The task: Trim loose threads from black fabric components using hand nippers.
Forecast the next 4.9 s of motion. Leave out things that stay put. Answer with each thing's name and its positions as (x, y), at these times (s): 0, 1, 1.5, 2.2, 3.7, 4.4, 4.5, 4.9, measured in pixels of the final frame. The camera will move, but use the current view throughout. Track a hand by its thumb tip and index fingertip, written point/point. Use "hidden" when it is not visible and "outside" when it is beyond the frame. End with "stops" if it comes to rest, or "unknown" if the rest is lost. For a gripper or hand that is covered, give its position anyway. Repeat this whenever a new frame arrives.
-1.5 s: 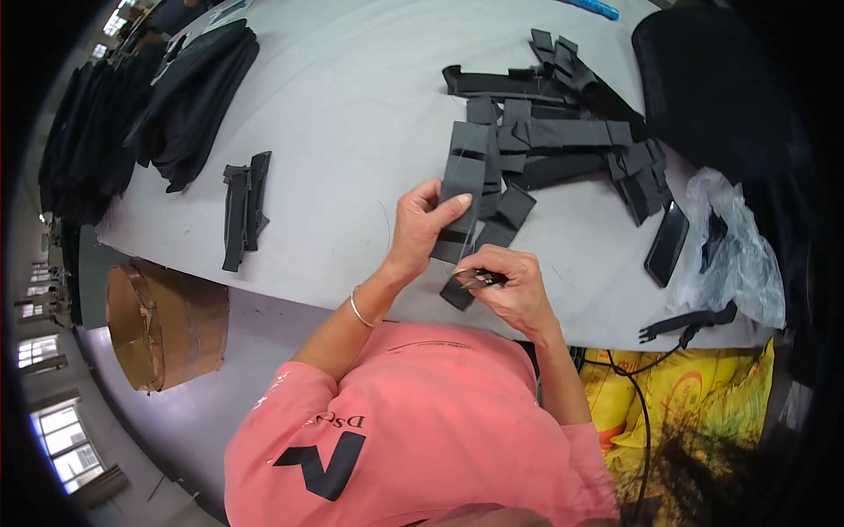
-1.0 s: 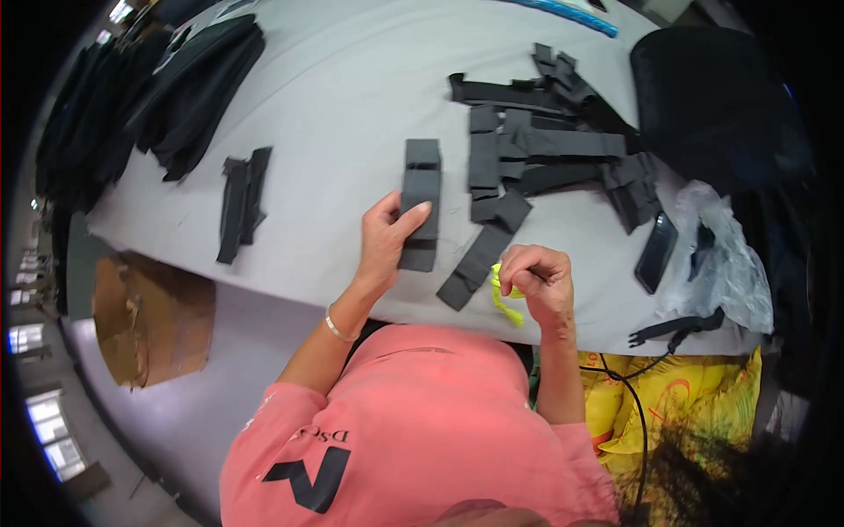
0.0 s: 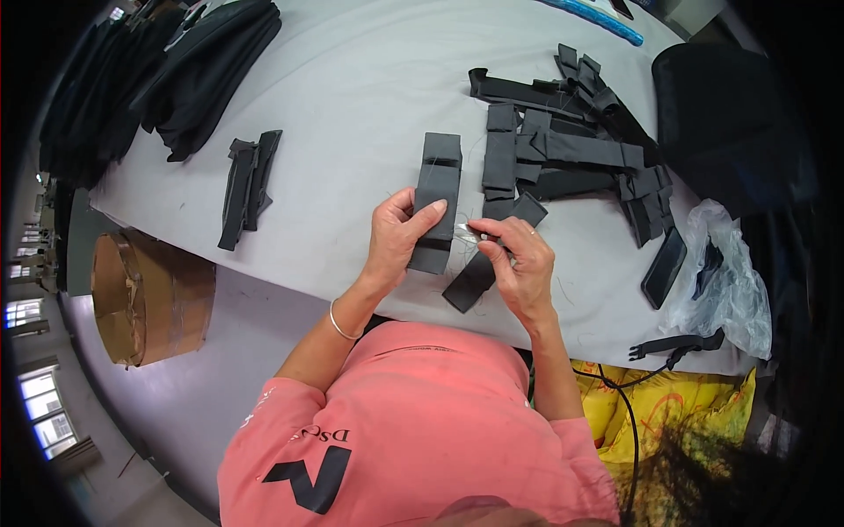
black fabric strap with loops: (437, 202) (415, 213) (440, 211) (442, 210) (446, 219) (441, 221) (438, 222) (433, 212)
thread nippers with neon yellow cord: (485, 237) (588, 222) (493, 241) (477, 232) (457, 240) (500, 243) (520, 240) (472, 292)
left hand: (440, 202)/(440, 206) (418, 213)/(418, 206) (441, 229)/(441, 215) (441, 239)/(441, 230) (443, 246)/(443, 242) (436, 239)/(443, 216) (433, 238)/(441, 213) (433, 229)/(431, 209)
right hand: (481, 241)/(478, 224) (580, 211)/(583, 194) (485, 243)/(482, 225) (450, 241)/(452, 220) (452, 244)/(459, 232) (474, 241)/(474, 241) (490, 234)/(490, 239) (459, 287)/(452, 285)

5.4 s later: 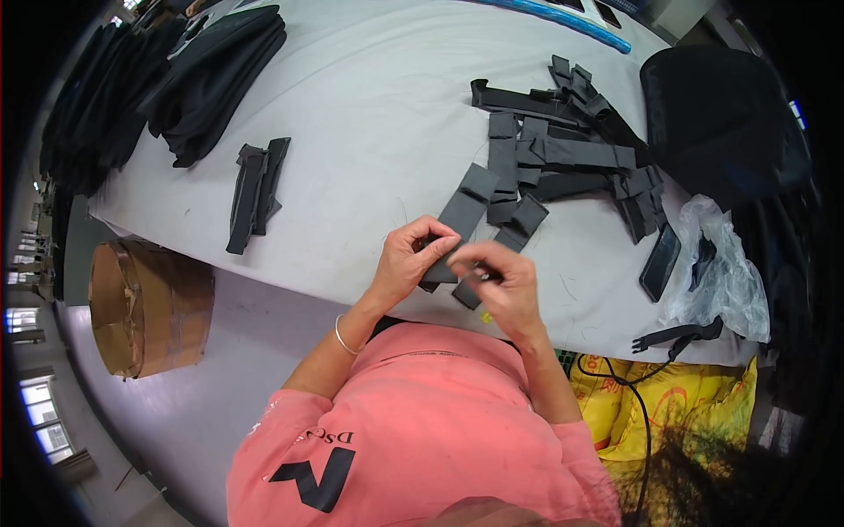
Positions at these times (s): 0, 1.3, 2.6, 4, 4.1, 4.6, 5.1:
black fabric strap with loops: (458, 221) (482, 221) (456, 246) (446, 248) stops
thread nippers with neon yellow cord: (483, 273) (518, 212) (498, 263) (478, 263) (473, 263) (465, 261) (465, 259)
left hand: (451, 240)/(452, 241) (485, 260)/(468, 227) (471, 249)/(454, 224) (456, 249)/(445, 222) stops
right hand: (462, 284)/(447, 265) (491, 218)/(506, 186) (496, 270)/(502, 256) (476, 270)/(479, 260) (472, 268)/(475, 261) (476, 271)/(473, 263) (473, 262)/(473, 258)

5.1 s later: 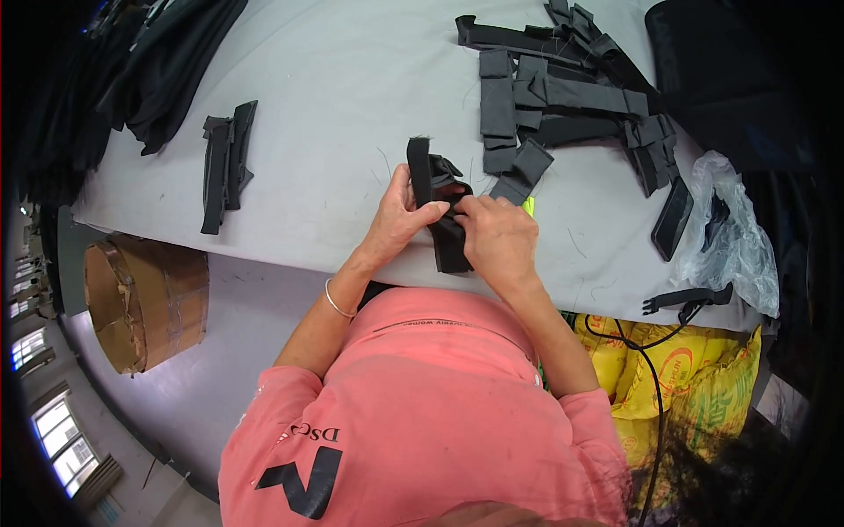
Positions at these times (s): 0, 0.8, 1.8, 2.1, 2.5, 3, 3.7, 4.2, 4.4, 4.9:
black fabric strap with loops: (434, 202) (393, 198) (380, 199) (396, 203) (398, 203) (397, 203) (399, 205) (396, 204) (394, 203) (362, 176)
black fabric strap with loops: (513, 187) (513, 187) (513, 187) (513, 187) (513, 187) (513, 187) (513, 187) (513, 187) (513, 187) (505, 204)
thread nippers with neon yellow cord: (459, 213) (496, 208) (466, 224) (433, 213) (446, 215) (480, 204) (446, 216) (481, 205) (480, 202) (533, 170)
left hand: (445, 204)/(431, 174) (399, 195)/(394, 163) (404, 186)/(389, 159) (414, 190)/(398, 169) (416, 191)/(400, 171) (411, 188)/(398, 167) (413, 188)/(400, 168) (410, 185)/(397, 167) (407, 184)/(396, 164) (388, 184)/(365, 148)
right hand: (468, 217)/(468, 211) (487, 214)/(484, 197) (458, 233)/(456, 214) (437, 225)/(429, 208) (446, 232)/(425, 212) (475, 210)/(454, 185) (446, 230)/(422, 210) (474, 211)/(455, 184) (481, 206)/(464, 180) (524, 178)/(543, 141)

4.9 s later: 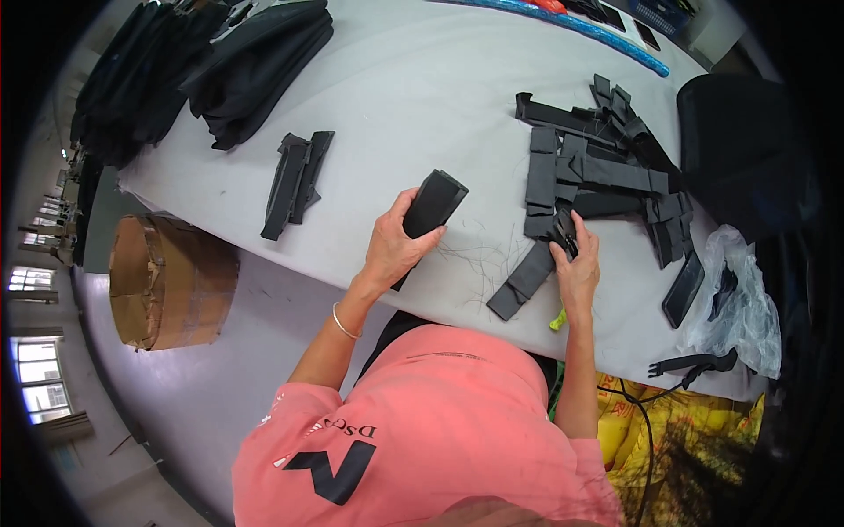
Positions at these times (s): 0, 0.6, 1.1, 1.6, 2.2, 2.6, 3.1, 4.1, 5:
black fabric strap with loops: (427, 217) (306, 166) (341, 197) stops
black fabric strap with loops: (537, 265) (548, 259) (536, 243) (465, 225) (473, 229) (467, 235) (473, 252) (460, 255) (478, 267)
thread nippers with neon yellow cord: (564, 237) (610, 249) (572, 235) (527, 232) (490, 222) (531, 227) (512, 235) (535, 258) (526, 243)
left hand: (442, 231)/(427, 196) (322, 167)/(296, 138) (526, 282)/(531, 225) (463, 225)/(473, 205) (471, 229)/(478, 207) (443, 204)/(480, 221) (452, 218)/(485, 238) (454, 220)/(476, 237) (478, 246)/(496, 235)
right hand: (556, 244)/(576, 212) (588, 250)/(599, 223) (551, 236)/(558, 205) (519, 238)/(522, 220) (491, 225)/(492, 219) (521, 230)/(523, 215) (505, 238)/(508, 223) (519, 267)/(526, 253) (513, 244)/(519, 238)

